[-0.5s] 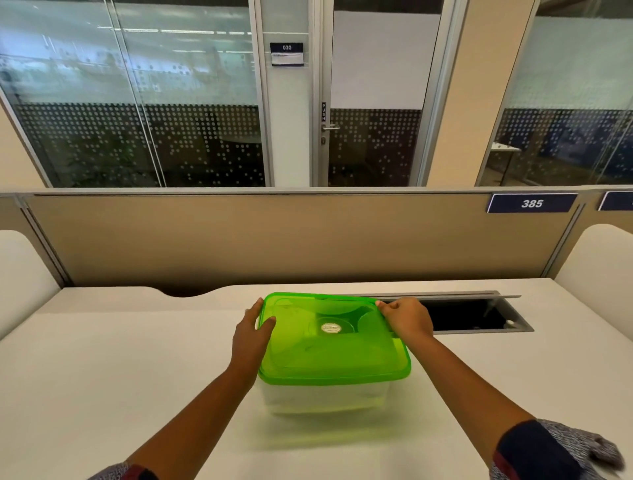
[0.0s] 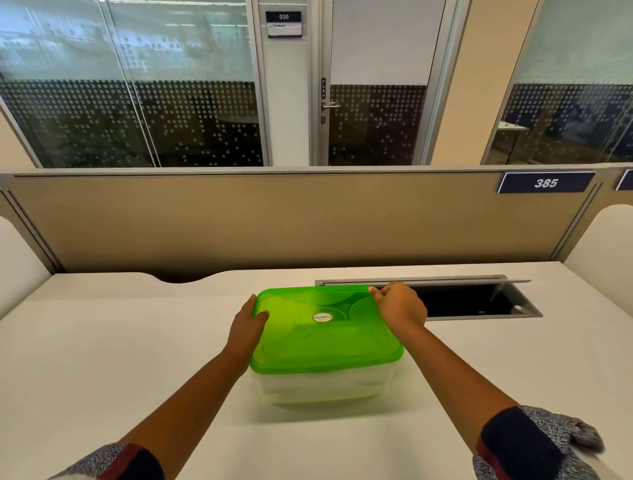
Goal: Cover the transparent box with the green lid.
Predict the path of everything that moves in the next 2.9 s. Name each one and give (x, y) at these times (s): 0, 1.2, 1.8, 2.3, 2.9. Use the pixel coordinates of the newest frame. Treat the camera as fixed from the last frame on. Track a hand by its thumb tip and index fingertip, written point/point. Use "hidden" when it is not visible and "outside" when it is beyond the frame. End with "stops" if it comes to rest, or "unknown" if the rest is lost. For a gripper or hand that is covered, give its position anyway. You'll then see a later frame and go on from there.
left hand: (264, 311)/(253, 295) (249, 311)/(242, 332) (249, 310)/(241, 328) (245, 312)/(242, 332) (244, 313)/(241, 333)
right hand: (373, 285)/(384, 298) (374, 294)/(392, 315) (380, 294)/(387, 320) (375, 296)/(390, 320) (386, 311)/(393, 335)

